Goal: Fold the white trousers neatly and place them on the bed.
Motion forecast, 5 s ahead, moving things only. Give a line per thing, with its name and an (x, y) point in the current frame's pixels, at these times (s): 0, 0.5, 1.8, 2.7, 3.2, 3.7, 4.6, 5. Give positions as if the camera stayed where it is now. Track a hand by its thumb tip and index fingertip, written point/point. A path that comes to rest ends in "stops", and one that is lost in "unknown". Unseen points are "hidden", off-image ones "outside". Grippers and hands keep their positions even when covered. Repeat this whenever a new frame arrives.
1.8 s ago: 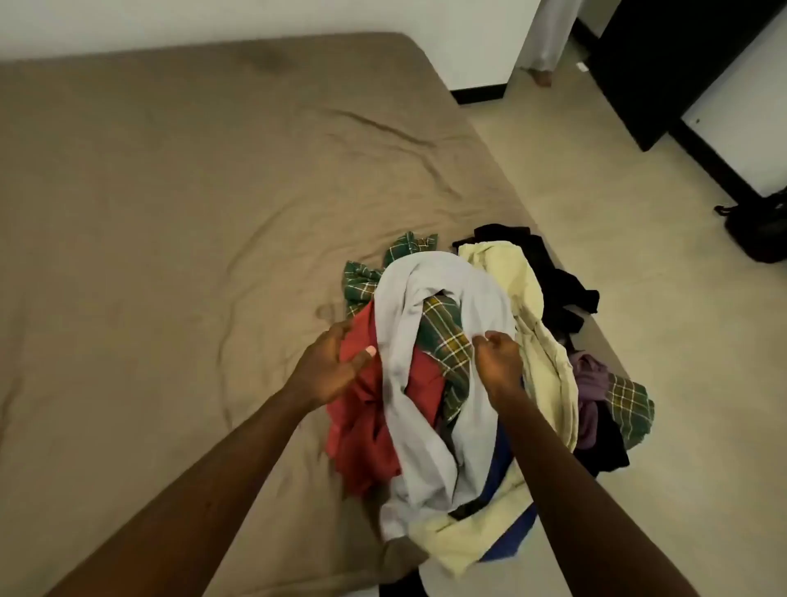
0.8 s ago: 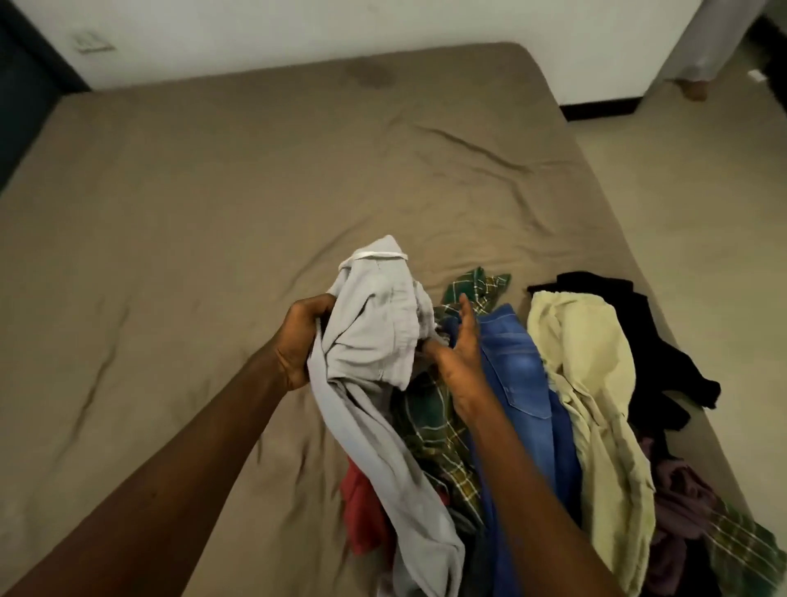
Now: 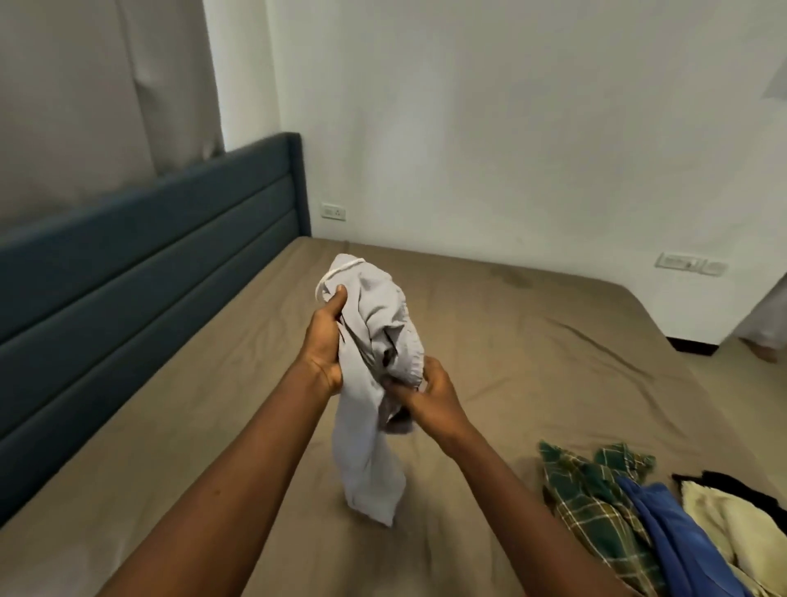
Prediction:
white drawstring trousers: (369, 369) (345, 402) (453, 111) (489, 185) (509, 375) (462, 494) (469, 304) (487, 247)
left hand: (344, 286)/(382, 302) (328, 314)/(319, 263) outside outside (562, 300)/(590, 288) (482, 384)/(487, 351) (469, 63)/(391, 39) outside
right hand: (386, 383)/(393, 363) (390, 299)/(370, 292) outside outside (629, 92)/(574, 140) (469, 347)/(457, 336) (558, 120)/(553, 108) outside

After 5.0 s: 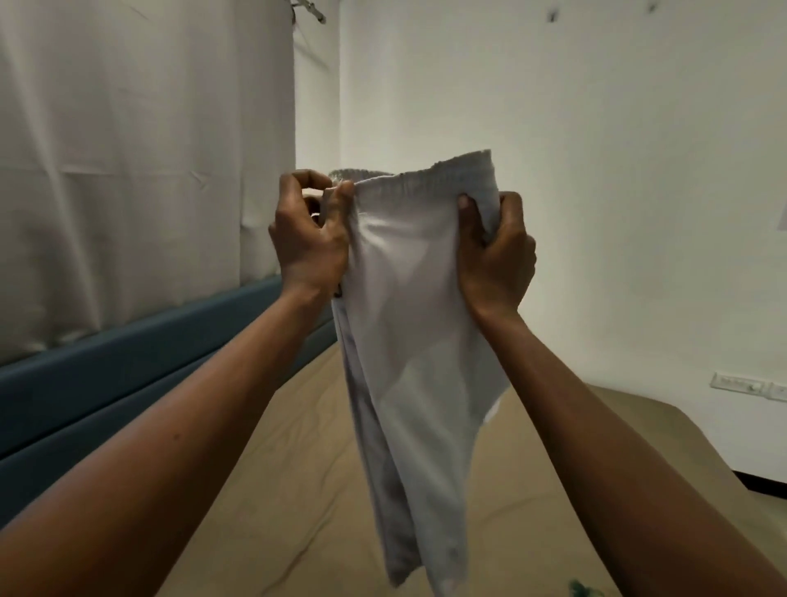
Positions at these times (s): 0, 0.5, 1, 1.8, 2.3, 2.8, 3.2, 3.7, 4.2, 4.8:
white drawstring trousers: (418, 351) (256, 486) outside outside outside outside outside outside outside (345, 592)
left hand: (352, 181)/(330, 190) (82, 158)/(81, 164) (266, 378)/(278, 384) (354, 496)/(350, 495) (321, 570)/(316, 567) outside outside outside outside outside/(318, 576)
right hand: (471, 195)/(483, 216) (314, 118)/(392, 215) (345, 461)/(336, 462) (395, 526)/(397, 522) (386, 571)/(405, 568) outside outside outside outside outside

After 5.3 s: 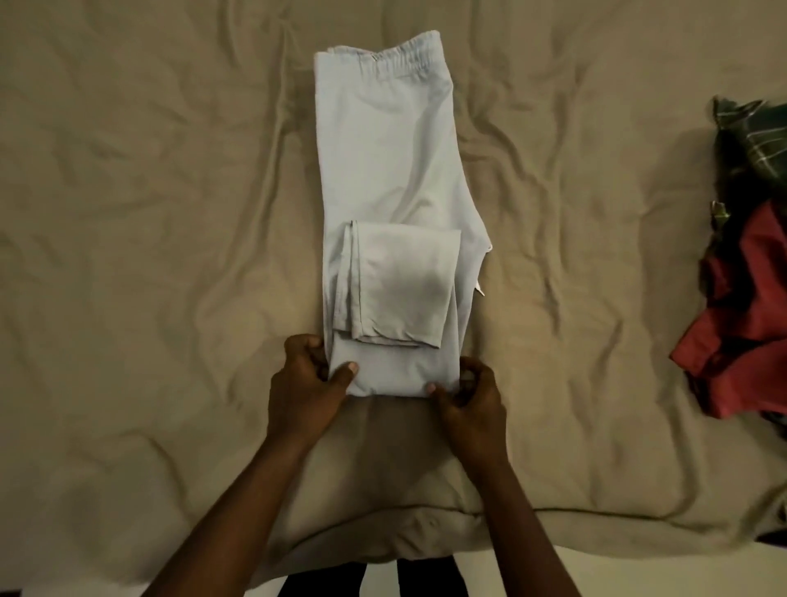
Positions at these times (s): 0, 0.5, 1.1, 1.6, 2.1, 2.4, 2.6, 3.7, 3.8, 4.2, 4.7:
white drawstring trousers: (396, 228) (398, 220) (397, 128) (398, 120) (403, 117) (395, 141) (392, 133) outside outside hidden hidden
left hand: (356, 364)/(325, 351) (355, 297)/(339, 338) (309, 62)/(341, 104) (323, 54)/(308, 67) (330, 145)/(306, 192) (342, 107)/(321, 127) (357, 103)/(345, 109) outside outside (258, 147)/(279, 148) (664, 293)/(646, 253)
right hand: (429, 386)/(453, 364) (415, 305)/(432, 316) (462, 71)/(439, 100) (471, 53)/(472, 68) (483, 141)/(493, 180) (447, 99)/(466, 119) (423, 107)/(432, 108) outside outside/(8, 72) (327, 245)/(350, 219) outside

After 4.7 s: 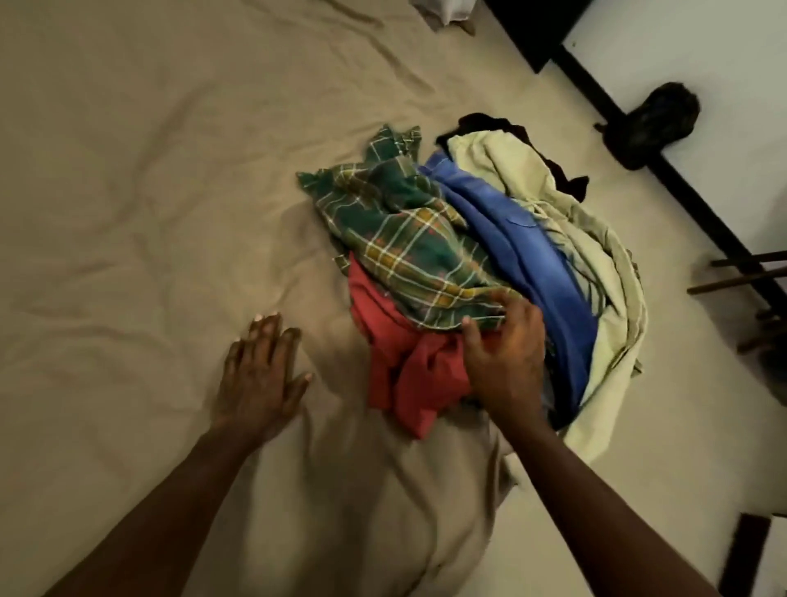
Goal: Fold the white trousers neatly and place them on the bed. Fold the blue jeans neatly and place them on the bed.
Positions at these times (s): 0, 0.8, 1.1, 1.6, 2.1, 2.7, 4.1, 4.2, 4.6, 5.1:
blue jeans: (535, 271) (655, 113) hidden hidden hidden hidden hidden hidden hidden hidden
left hand: (308, 373)/(290, 336) (367, 125)/(421, 216) unknown
right hand: (471, 323)/(494, 300) (681, 89)/(647, 64) unknown

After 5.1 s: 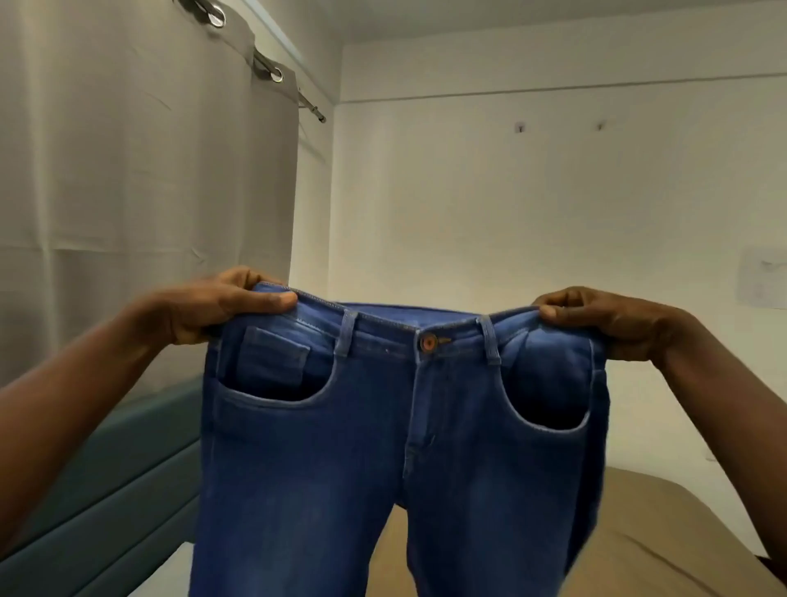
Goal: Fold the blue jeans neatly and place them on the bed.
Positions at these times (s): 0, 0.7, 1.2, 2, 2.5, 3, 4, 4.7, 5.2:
blue jeans: (406, 455) outside outside (331, 552) (360, 480) (398, 545) outside outside outside
left hand: (298, 304)/(294, 323) (278, 538)/(272, 550) outside (363, 397)/(350, 404) (302, 305)/(325, 336) (279, 440)/(294, 472) (72, 568)/outside outside outside
right hand: (534, 317)/(525, 333) (396, 546)/(404, 563) outside/(333, 591) (421, 366)/(428, 354) (383, 273)/(425, 305) (346, 292)/(399, 307) (321, 417)/(378, 472) outside outside

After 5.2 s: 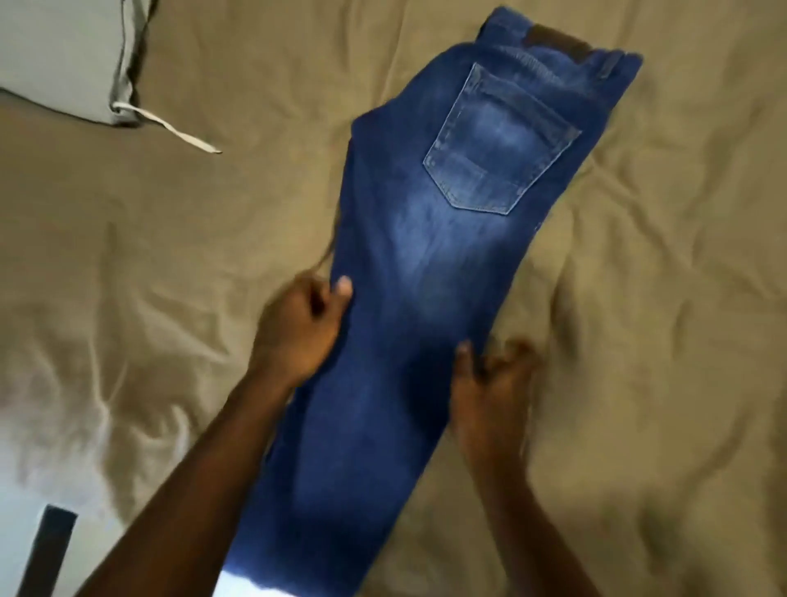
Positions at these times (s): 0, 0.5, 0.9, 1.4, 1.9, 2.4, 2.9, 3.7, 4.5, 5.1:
blue jeans: (412, 295) (375, 368) (348, 429) (343, 454) (301, 518) (437, 255) (444, 240) (520, 110) outside (49, 6)
left hand: (348, 282)/(325, 312) (269, 507)/(248, 520) (233, 540)/(238, 542) outside outside (384, 270)/(387, 188) (382, 311)/(358, 322) (505, 56)/(463, 34) outside (60, 63)/outside
right hand: (466, 340)/(505, 343) (319, 552)/(345, 521) (320, 592)/(335, 590) outside outside (487, 294)/(535, 247) (440, 333)/(490, 339) (589, 75)/(586, 164) outside (73, 59)/(121, 60)

